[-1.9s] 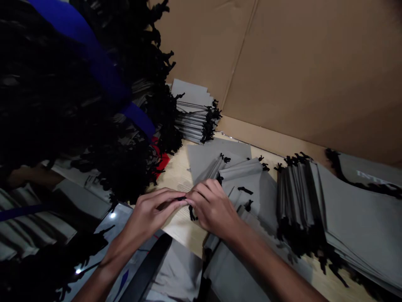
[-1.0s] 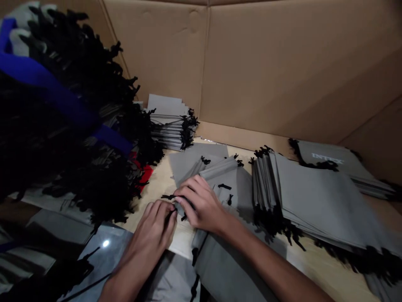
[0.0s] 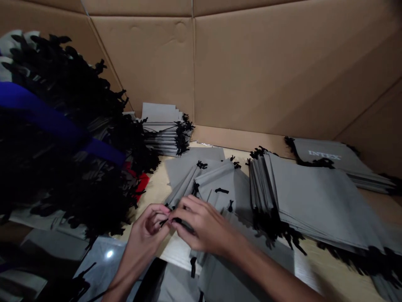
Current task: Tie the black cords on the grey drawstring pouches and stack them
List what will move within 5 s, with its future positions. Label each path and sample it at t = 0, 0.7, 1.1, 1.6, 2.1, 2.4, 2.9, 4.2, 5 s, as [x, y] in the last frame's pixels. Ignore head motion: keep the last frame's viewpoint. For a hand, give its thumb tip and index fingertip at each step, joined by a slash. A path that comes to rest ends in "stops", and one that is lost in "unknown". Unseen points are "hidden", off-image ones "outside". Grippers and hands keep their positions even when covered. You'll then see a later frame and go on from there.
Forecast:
left hand: [174, 221]/[168, 213] [173, 222]/[173, 213] [174, 225]/[172, 215] [174, 223]/[172, 218] [173, 222]/[168, 208] [176, 221]/[166, 200] [177, 222]/[165, 198] [177, 228]/[174, 205] [178, 229]/[178, 218]
right hand: [174, 225]/[170, 222] [180, 223]/[177, 224] [180, 223]/[178, 220] [179, 224]/[176, 225] [180, 222]/[178, 222] [181, 222]/[178, 221] [182, 223]/[180, 220] [185, 229]/[180, 225] [187, 228]/[181, 225]

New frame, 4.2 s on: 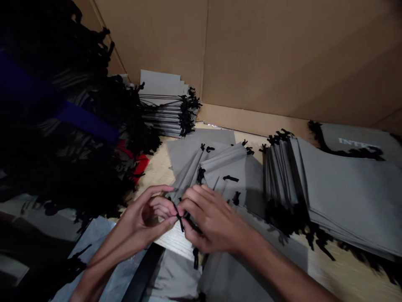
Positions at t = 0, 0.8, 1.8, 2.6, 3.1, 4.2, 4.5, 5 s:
left hand: [177, 217]/[173, 191] [178, 218]/[178, 205] [170, 229]/[174, 226] [179, 221]/[178, 216] [178, 224]/[175, 224] [184, 221]/[179, 216] [178, 219]/[175, 206] [181, 222]/[177, 217]

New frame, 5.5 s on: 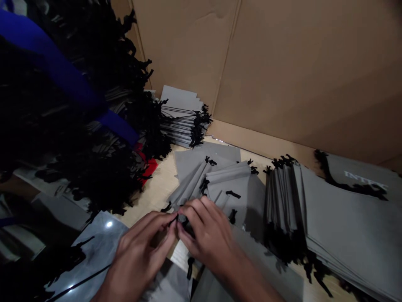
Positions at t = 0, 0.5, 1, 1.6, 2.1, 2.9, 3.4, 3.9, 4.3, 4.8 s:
left hand: [173, 226]/[180, 220] [172, 221]/[170, 210] [169, 231]/[174, 221] [165, 222]/[167, 219] [161, 222]/[161, 216] [165, 223]/[159, 223] [163, 225]/[158, 234] [166, 221]/[169, 213] [161, 218]/[164, 217] [162, 224]/[163, 224]
right hand: [180, 219]/[179, 213] [175, 219]/[177, 217] [179, 223]/[172, 212] [171, 217]/[167, 211] [172, 216]/[170, 215] [168, 217]/[168, 211] [170, 218]/[169, 215] [169, 216]/[171, 215] [168, 213]/[172, 221] [166, 216]/[173, 224]

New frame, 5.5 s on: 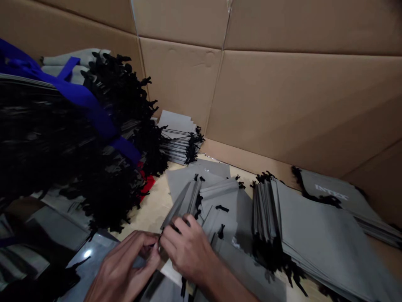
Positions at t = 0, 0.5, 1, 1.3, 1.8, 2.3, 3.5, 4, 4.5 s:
bunch of grey drawstring pouches: [222, 268] [222, 268] [222, 268] [222, 268] [222, 268] [222, 268] [215, 266] [202, 242] [212, 201]
left hand: [152, 245]/[153, 252] [153, 244]/[154, 235] [151, 246]/[148, 264] [151, 243]/[145, 259] [156, 230]/[153, 224] [169, 230]/[169, 222] [219, 250]/[206, 219] [192, 222]/[182, 201] [225, 179]/[223, 173]
right hand: [158, 240]/[166, 248] [165, 235]/[165, 241] [167, 234]/[168, 242] [161, 236]/[163, 233] [214, 224]/[205, 218] [251, 269]/[242, 275] [224, 271]/[230, 245] [232, 264]/[236, 234] [216, 227]/[220, 208]

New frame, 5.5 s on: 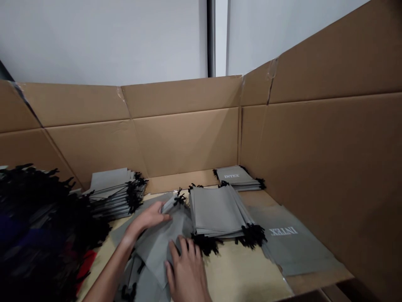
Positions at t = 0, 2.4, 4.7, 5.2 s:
bunch of grey drawstring pouches: [163, 237] hidden [143, 262] [148, 274]

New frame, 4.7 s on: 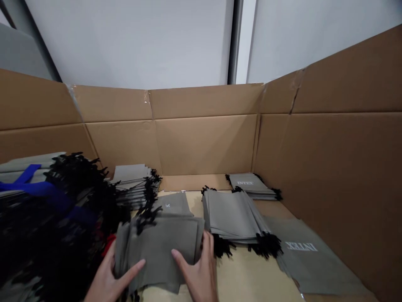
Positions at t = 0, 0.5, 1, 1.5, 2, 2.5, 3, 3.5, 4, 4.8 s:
bunch of grey drawstring pouches: [161, 250] [166, 261] [173, 260] [175, 259] [182, 256] [182, 252] [182, 256] [181, 255] [180, 255] [182, 251]
right hand: [176, 253]/[195, 227] [184, 272]/[185, 247] [185, 262]/[189, 247] [192, 271]/[198, 254] [195, 266]/[195, 248] [193, 259]/[195, 245] [196, 267]/[199, 255] [195, 267]/[198, 255] [194, 268]/[197, 255] [192, 259]/[198, 259]

